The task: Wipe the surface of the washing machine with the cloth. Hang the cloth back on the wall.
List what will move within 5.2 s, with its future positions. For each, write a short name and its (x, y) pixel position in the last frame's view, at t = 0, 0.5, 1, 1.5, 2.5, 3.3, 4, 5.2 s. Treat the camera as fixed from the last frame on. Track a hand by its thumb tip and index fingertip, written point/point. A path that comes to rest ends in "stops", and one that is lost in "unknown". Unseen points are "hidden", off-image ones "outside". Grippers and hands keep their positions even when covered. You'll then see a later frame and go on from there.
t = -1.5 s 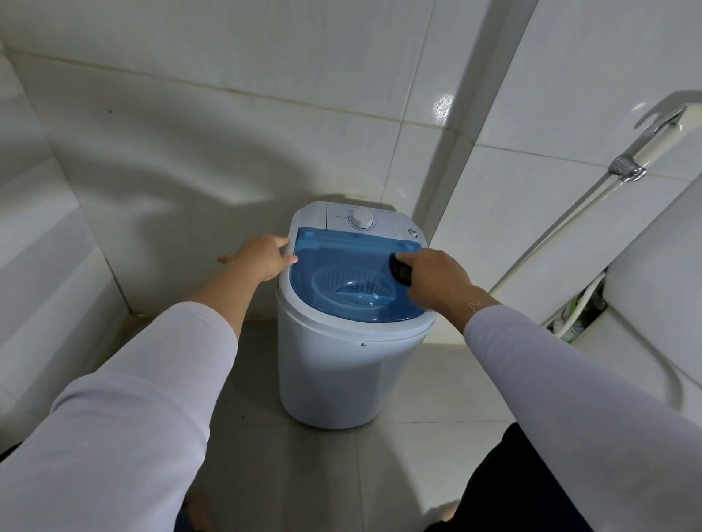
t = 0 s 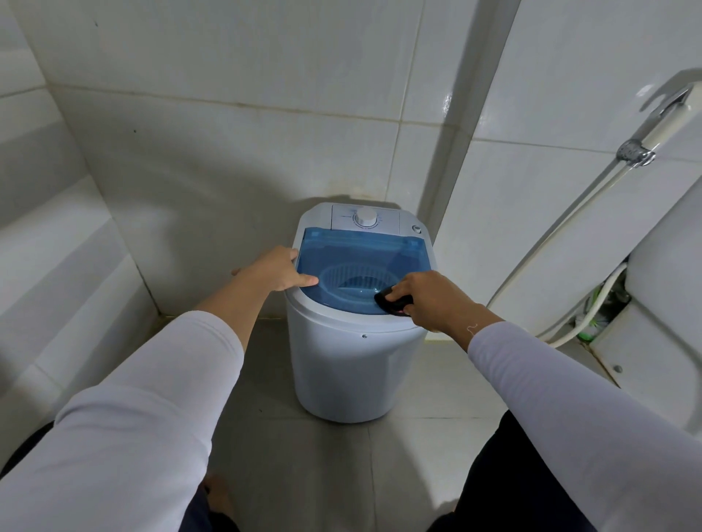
dark grey and red cloth: (392, 301) (433, 293) (368, 272) (348, 282) (375, 280) (373, 273) (382, 279) (356, 217)
left hand: (322, 281)/(299, 261) (319, 280)/(299, 255) (319, 279)/(301, 250) (318, 281)/(296, 251) (318, 282)/(296, 249) (317, 280)/(296, 252) (366, 252)/(371, 244) (356, 166)/(358, 169)
right hand: (403, 308)/(387, 291) (446, 297)/(428, 285) (382, 266)/(357, 258) (351, 278)/(335, 277) (382, 289)/(369, 275) (377, 279)/(363, 274) (403, 269)/(415, 282) (379, 198)/(369, 189)

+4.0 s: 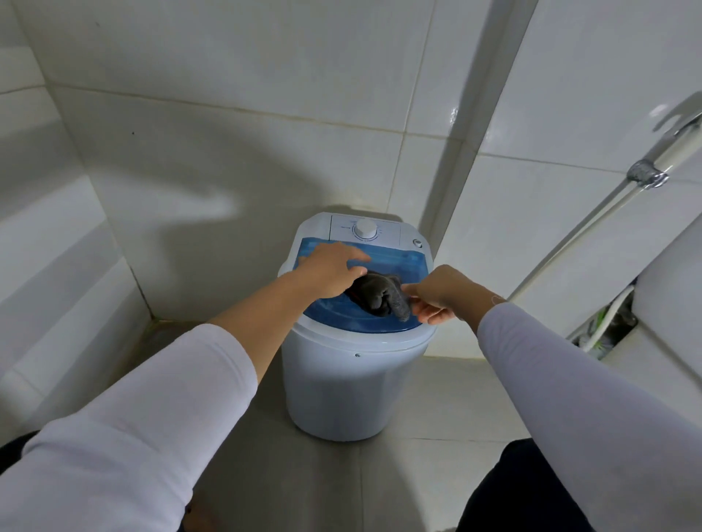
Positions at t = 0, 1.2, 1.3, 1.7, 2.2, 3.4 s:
dark grey and red cloth: (380, 295) (353, 231) (345, 220) (291, 173) (233, 125) outside
left hand: (363, 266)/(369, 258) (356, 178)/(357, 182) (352, 159)/(355, 163) (296, 80)/(310, 83) (198, 34)/(198, 47) outside
right hand: (401, 286)/(413, 301) (378, 213)/(368, 202) (372, 189)/(360, 181) (310, 122)/(294, 110) (249, 57)/(252, 65) outside

